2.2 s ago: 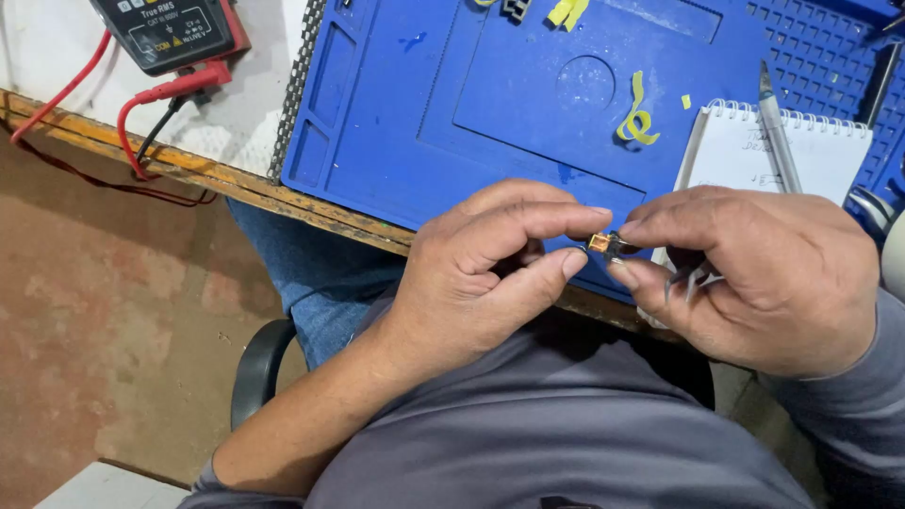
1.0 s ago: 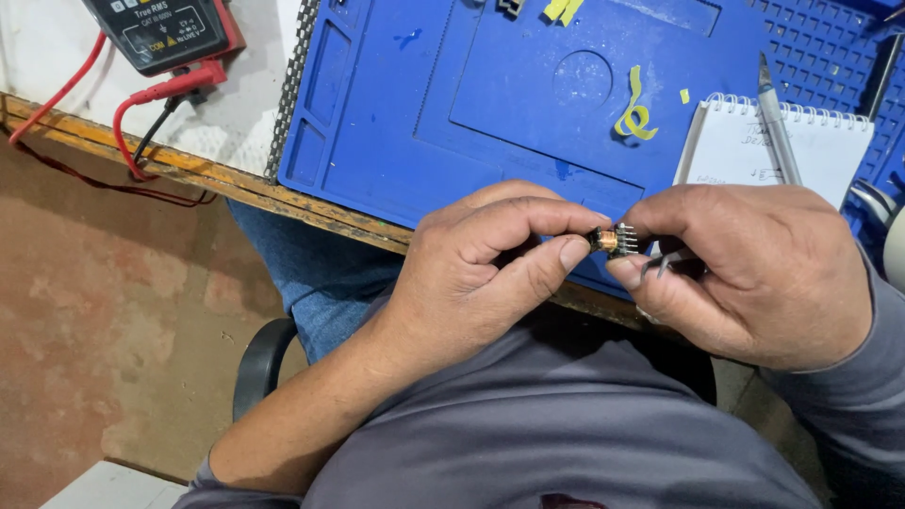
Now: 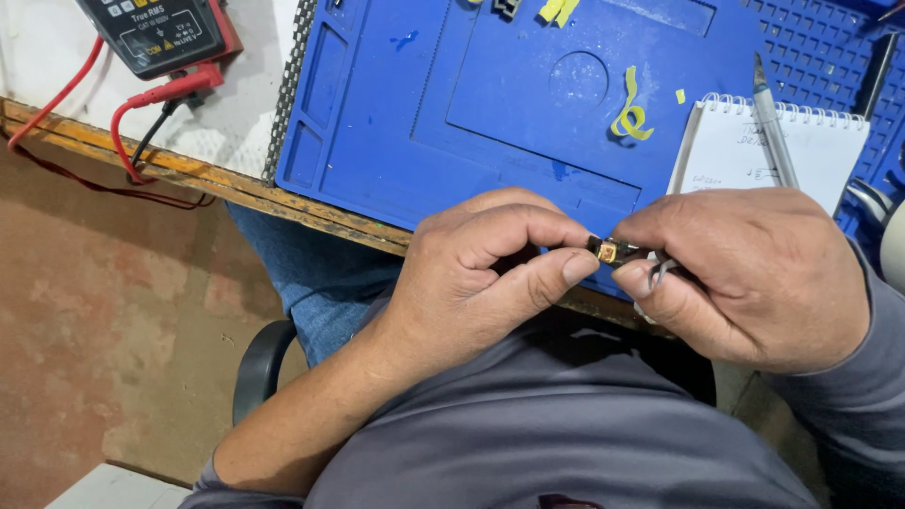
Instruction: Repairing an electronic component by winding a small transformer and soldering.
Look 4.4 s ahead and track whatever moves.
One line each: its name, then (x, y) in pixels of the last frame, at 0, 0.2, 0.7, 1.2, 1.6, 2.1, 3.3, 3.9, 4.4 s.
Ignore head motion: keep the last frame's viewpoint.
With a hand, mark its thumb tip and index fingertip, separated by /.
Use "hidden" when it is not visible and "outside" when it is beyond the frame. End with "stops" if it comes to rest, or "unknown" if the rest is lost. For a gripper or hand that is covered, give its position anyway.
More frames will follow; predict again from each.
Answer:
left hand: (585, 270)/(582, 251) (587, 271)/(582, 254) (589, 269)/(594, 241) stops

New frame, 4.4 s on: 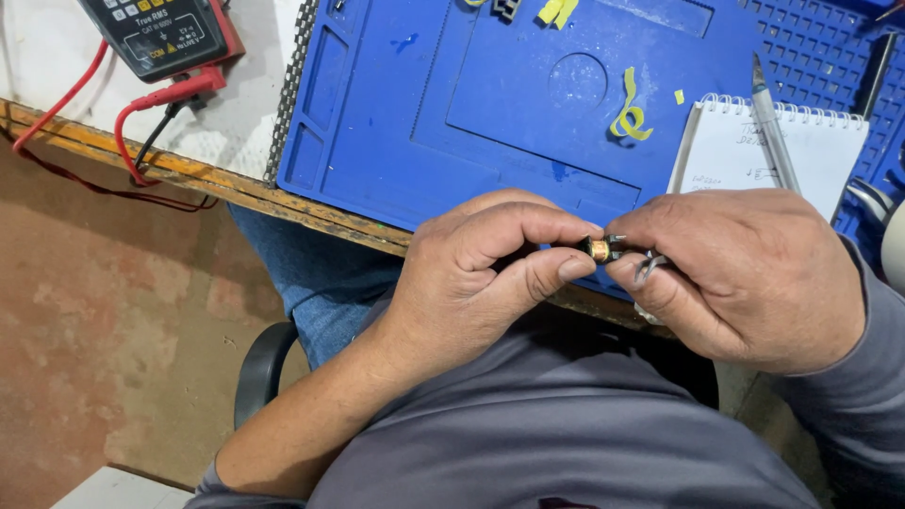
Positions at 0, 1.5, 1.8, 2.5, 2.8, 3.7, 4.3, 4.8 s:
left hand: (583, 268)/(589, 240) (575, 271)/(587, 205) (577, 268)/(580, 224) (575, 269)/(586, 226) (575, 269)/(585, 220) (571, 265)/(568, 234) stops
right hand: (617, 268)/(619, 249) (613, 268)/(620, 223) (613, 263)/(623, 217) (605, 268)/(621, 213) (607, 261)/(626, 209) (615, 256)/(638, 217) (607, 261)/(634, 215) (608, 263)/(626, 216)

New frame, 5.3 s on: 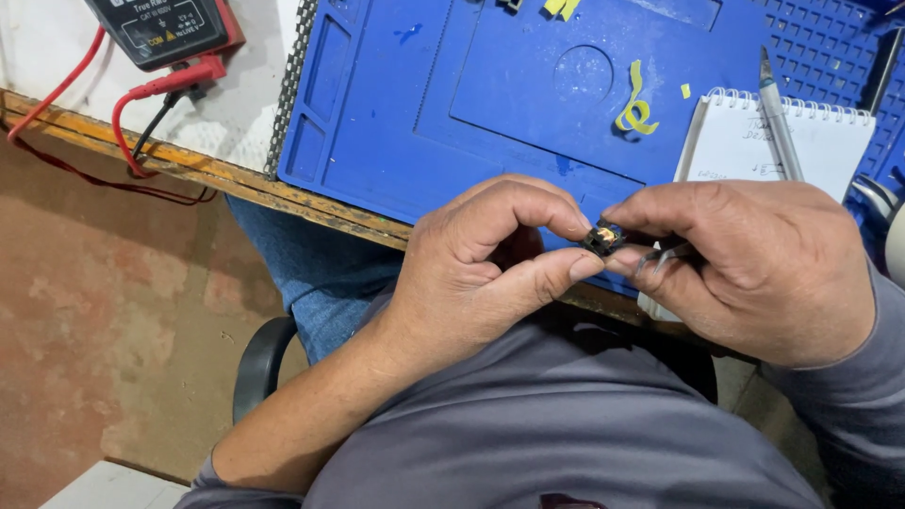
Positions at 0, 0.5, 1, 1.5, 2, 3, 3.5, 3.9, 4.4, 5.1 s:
curved metal tweezers: (669, 253) (673, 253) (681, 258) (679, 254) (679, 262) (675, 263) (676, 262) (671, 261) (669, 262) (683, 267)
left hand: (587, 269)/(576, 234) (581, 265)/(577, 237) (577, 263)/(577, 238) (579, 264)/(578, 238) (586, 272)/(579, 233) (587, 279)/(596, 236) (584, 266)/(582, 226) stops
right hand: (610, 256)/(630, 211) (618, 252)/(638, 216) (614, 262)/(642, 224) (617, 248)/(635, 223) (632, 247)/(640, 234) (629, 259)/(639, 248) (612, 265)/(632, 213) (610, 263)/(624, 216) (613, 266)/(621, 218) (607, 258)/(631, 216)

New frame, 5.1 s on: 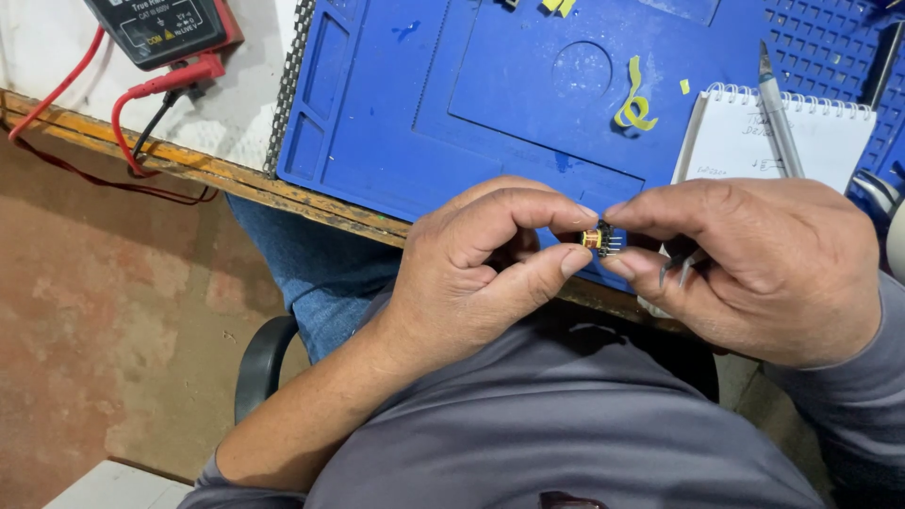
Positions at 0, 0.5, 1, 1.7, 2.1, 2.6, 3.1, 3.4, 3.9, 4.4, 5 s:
curved metal tweezers: (684, 263) (686, 263) (688, 264) (685, 266) (689, 262) (682, 255) (703, 213) (737, 163) (665, 216) (662, 231) (658, 231)
right hand: (607, 255)/(632, 212) (608, 257)/(635, 217) (613, 245)/(634, 218) (611, 264)/(631, 216) (619, 250)/(636, 214) (610, 249)/(630, 206) (672, 240)/(658, 184) (727, 177)/(691, 123) (671, 228)/(679, 188) (664, 244)/(671, 206) (657, 242)/(666, 210)

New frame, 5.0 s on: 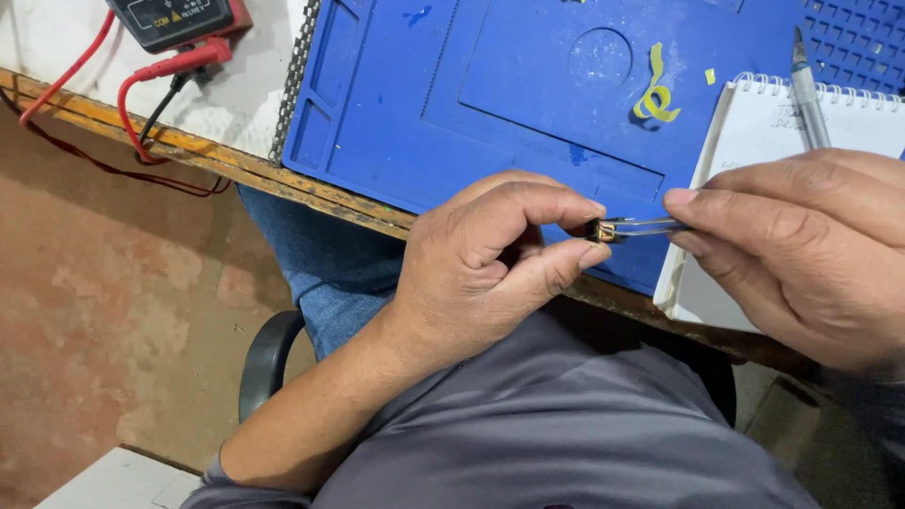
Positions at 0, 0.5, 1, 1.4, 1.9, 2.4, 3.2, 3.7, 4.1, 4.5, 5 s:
small transformer bobbin with copper winding: (605, 230) (607, 232) (604, 231) (604, 230) (606, 236) (607, 237) (610, 242) (612, 245) (613, 246) (612, 253) (638, 254)
curved metal tweezers: (674, 225) (681, 206) (683, 207) (682, 227) (671, 226) (676, 232) (679, 236) (675, 230) (685, 226) (693, 227) (713, 250)
left hand: (596, 257)/(589, 219) (593, 258)/(598, 211) (586, 254)/(597, 209) (594, 254)/(589, 208) (598, 261)/(589, 219) (599, 261)/(589, 222) (600, 265)/(592, 226) (601, 267)/(594, 232) (602, 269)/(602, 227) (597, 278)/(604, 230) (615, 282)/(620, 250)
right hand: (673, 235)/(684, 202) (688, 215)/(698, 191) (687, 221)/(697, 189) (674, 234)/(693, 200) (674, 233)/(691, 208) (674, 244)/(689, 211) (675, 244)/(693, 212) (674, 234)/(697, 217) (679, 239)/(697, 220) (684, 242)/(692, 219) (663, 276)/(657, 228)

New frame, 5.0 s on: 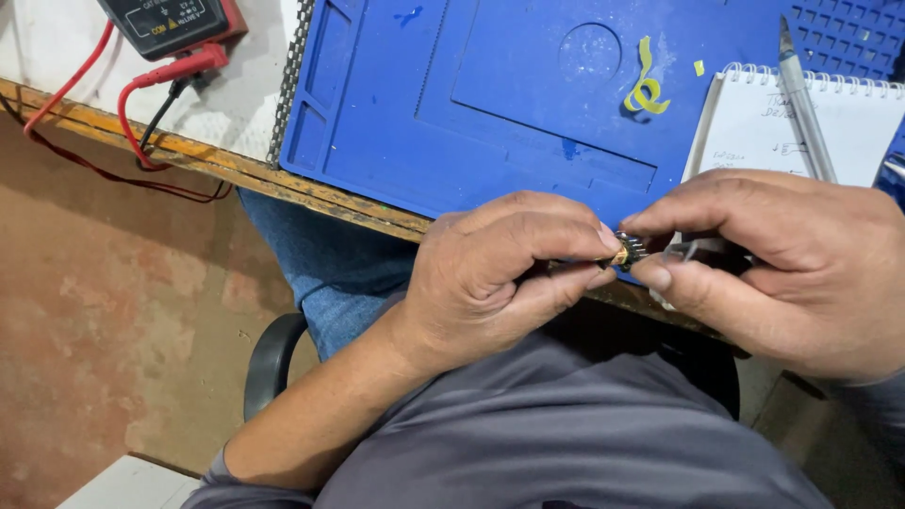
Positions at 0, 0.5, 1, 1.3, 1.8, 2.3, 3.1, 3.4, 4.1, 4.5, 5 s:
small transformer bobbin with copper winding: (624, 253) (623, 257) (614, 265) (616, 274) (640, 262) (640, 225) (629, 246) (644, 231) (637, 239) (646, 231) (632, 227)
curved metal tweezers: (697, 247) (695, 253) (679, 274) (691, 278) (715, 248) (732, 221) (714, 235) (732, 216) (721, 227) (740, 211) (723, 225)
left hand: (602, 281)/(604, 249) (602, 276)/(592, 239) (597, 270)/(596, 252) (589, 257)/(585, 254) (598, 262)/(610, 232) (612, 278)/(613, 259) (570, 248)/(614, 197) (592, 271)/(624, 227) (577, 286)/(629, 222) (583, 275)/(628, 226) (582, 289)/(640, 257)
right hand: (650, 274)/(643, 228) (649, 283)/(647, 241) (639, 293)/(639, 247) (657, 301)/(637, 257) (674, 290)/(657, 246) (659, 252)/(663, 206) (654, 274)/(653, 229) (666, 263)/(659, 217) (658, 265)/(654, 219) (669, 260)/(666, 218) (659, 255)/(661, 209)

